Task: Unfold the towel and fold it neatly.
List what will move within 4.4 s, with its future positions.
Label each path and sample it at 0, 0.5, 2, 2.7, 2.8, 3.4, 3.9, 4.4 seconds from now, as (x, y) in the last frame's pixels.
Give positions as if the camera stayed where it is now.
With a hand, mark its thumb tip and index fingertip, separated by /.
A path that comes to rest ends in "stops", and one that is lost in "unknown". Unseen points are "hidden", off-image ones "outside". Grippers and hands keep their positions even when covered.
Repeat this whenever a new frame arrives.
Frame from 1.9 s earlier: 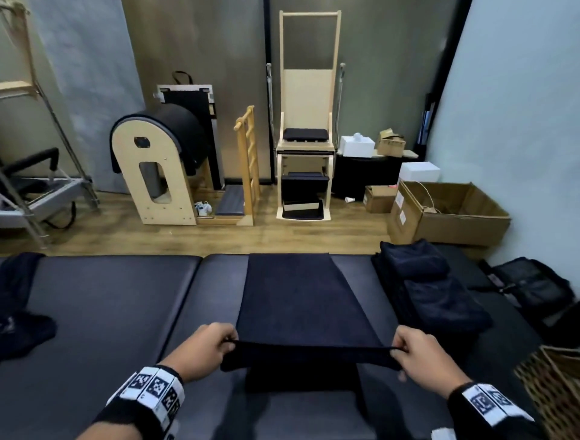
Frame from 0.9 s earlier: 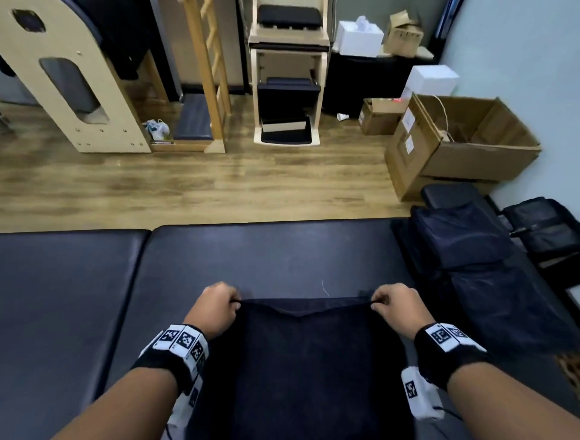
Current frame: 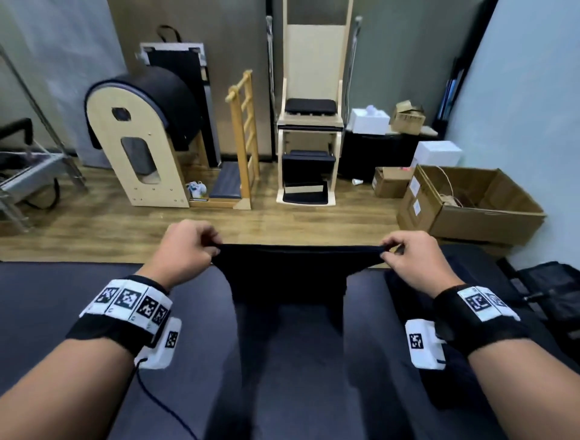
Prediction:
dark navy towel: (295, 259) (298, 372) (307, 437) (315, 383) (315, 371) (319, 380) outside outside
left hand: (212, 252)/(218, 248) (221, 434)/(224, 430) outside (291, 383)/(295, 364) (303, 359)/(300, 329) (302, 377)/(285, 369) outside outside
right hand: (386, 256)/(381, 253) (391, 424)/(381, 423) outside (334, 401)/(336, 380) (337, 374)/(349, 345) (339, 385)/(363, 378) outside outside

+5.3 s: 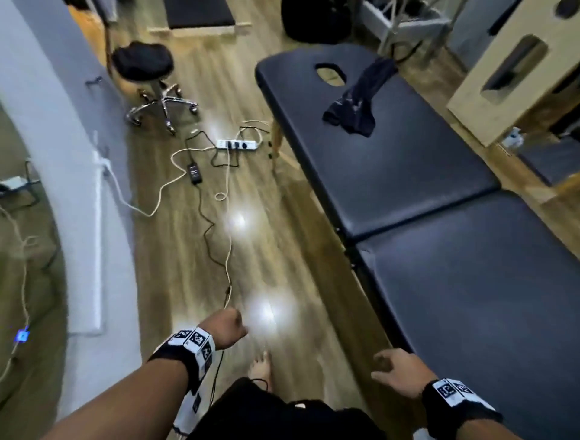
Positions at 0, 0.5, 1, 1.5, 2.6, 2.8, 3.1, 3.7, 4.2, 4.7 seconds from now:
dark navy towel: (359, 100) (359, 100) (359, 100) (357, 104) (382, 75) (399, 92) (485, 144) (525, 143) outside (554, 238)
left hand: (241, 328)/(229, 337) (197, 250)/(192, 260) (220, 142)/(218, 144) (285, 93)/(283, 95) (372, 64)/(375, 55) (407, 68)/(409, 70) (511, 64)/(500, 57) (563, 14)/(560, 9) outside (481, 165)/(479, 170)
right hand: (366, 366)/(369, 351) (298, 244)/(302, 239) (279, 143)/(283, 148) (330, 106)/(345, 100) (378, 59)/(382, 54) (426, 76)/(426, 76) (569, 137)/(563, 129) outside outside outside

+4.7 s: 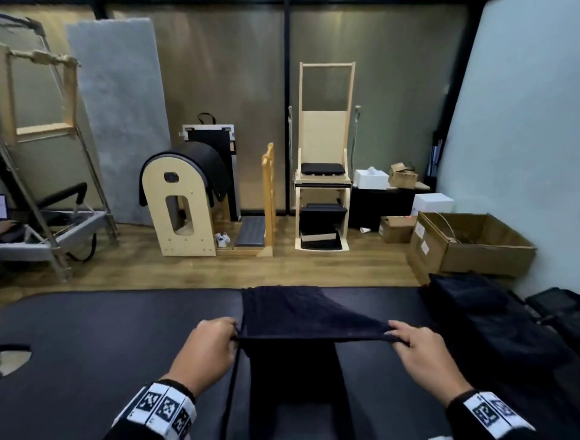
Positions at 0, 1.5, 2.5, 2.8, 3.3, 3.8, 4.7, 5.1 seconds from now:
dark navy towel: (304, 316) (309, 325) (305, 288) (306, 241) (336, 390) (323, 384) (354, 422) (355, 410)
left hand: (228, 344)/(231, 345) (260, 300)/(258, 301) (260, 258)/(263, 257) (261, 264)/(266, 261) (272, 434)/(272, 431) (276, 366)/(276, 359) outside outside
right hand: (393, 345)/(382, 340) (348, 293)/(347, 293) (354, 252)/(351, 253) (372, 259)/(369, 259) (413, 421)/(413, 427) (376, 354)/(379, 349) outside outside

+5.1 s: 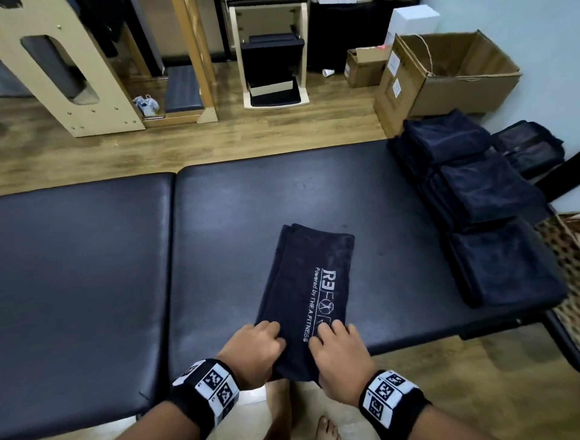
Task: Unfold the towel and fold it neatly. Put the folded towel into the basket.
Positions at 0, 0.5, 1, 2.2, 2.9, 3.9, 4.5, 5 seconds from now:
dark navy towel: (306, 295) (314, 260) (306, 259) (578, 398) outside (577, 253) stops
left hand: (270, 376)/(267, 365) (299, 234)/(288, 207) (284, 245)/(270, 249) outside/(579, 368) outside outside outside (506, 268)/(476, 268)
right hand: (333, 392)/(327, 364) (355, 233)/(359, 244) (340, 245)/(343, 246) outside outside outside outside (528, 259)/(530, 258)

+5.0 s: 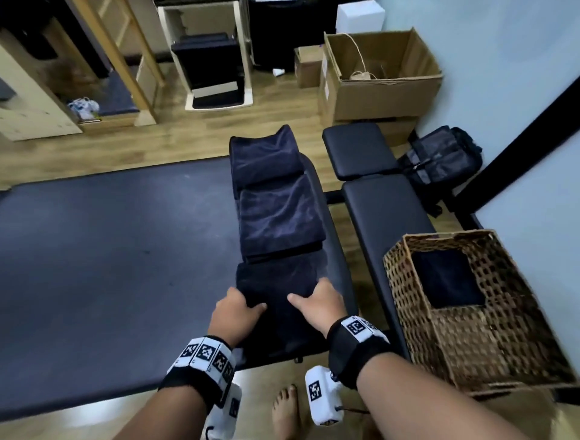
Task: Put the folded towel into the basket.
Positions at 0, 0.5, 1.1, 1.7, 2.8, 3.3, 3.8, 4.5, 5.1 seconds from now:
dark navy towel: (281, 299) (398, 314) (474, 340) (485, 338) (476, 335) stops
dark navy towel: (279, 216) (279, 216) hidden hidden (276, 213) (289, 206) (427, 249) (473, 280) (452, 273)
left hand: (268, 305)/(246, 304) (393, 296)/(385, 285) (479, 318)/(472, 312) (485, 316)/(479, 313) (264, 220)/(243, 222) (274, 209)/(267, 209) (430, 231)/(441, 202) (470, 275)/(471, 266) (452, 249)/(449, 250)
right hand: (293, 296)/(311, 292) (415, 327)/(416, 328) (494, 351)/(494, 358) (483, 327)/(479, 329) (290, 206)/(306, 206) (311, 200)/(318, 193) (450, 263)/(449, 260) (470, 291)/(475, 295) (454, 272)/(452, 271)

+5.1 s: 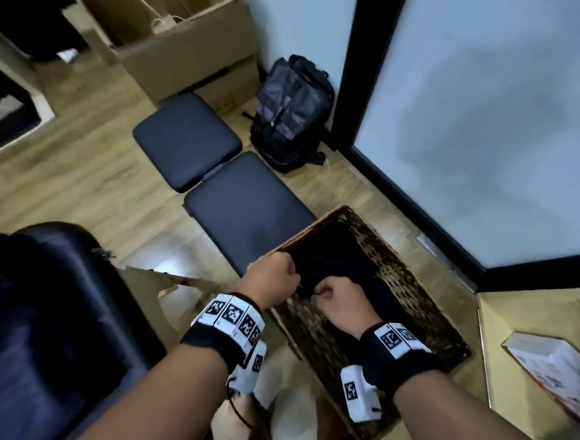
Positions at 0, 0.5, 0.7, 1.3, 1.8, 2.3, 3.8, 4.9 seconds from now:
dark navy towel: (36, 372) (36, 372) (42, 380) (19, 412) (238, 334) (386, 323) (380, 322) (380, 322)
dark navy towel: hidden hidden hidden hidden outside hidden outside (317, 317)
left hand: (296, 276)/(295, 276) outside outside outside (188, 333)/(191, 307) (363, 295)/(371, 286) outside (293, 295)/(289, 286)
right hand: (313, 297)/(313, 292) (48, 377)/(70, 360) outside/(47, 361) outside/(9, 397) (254, 342)/(255, 329) (407, 347)/(418, 345) (34, 390)/(57, 361) (339, 323)/(344, 317)

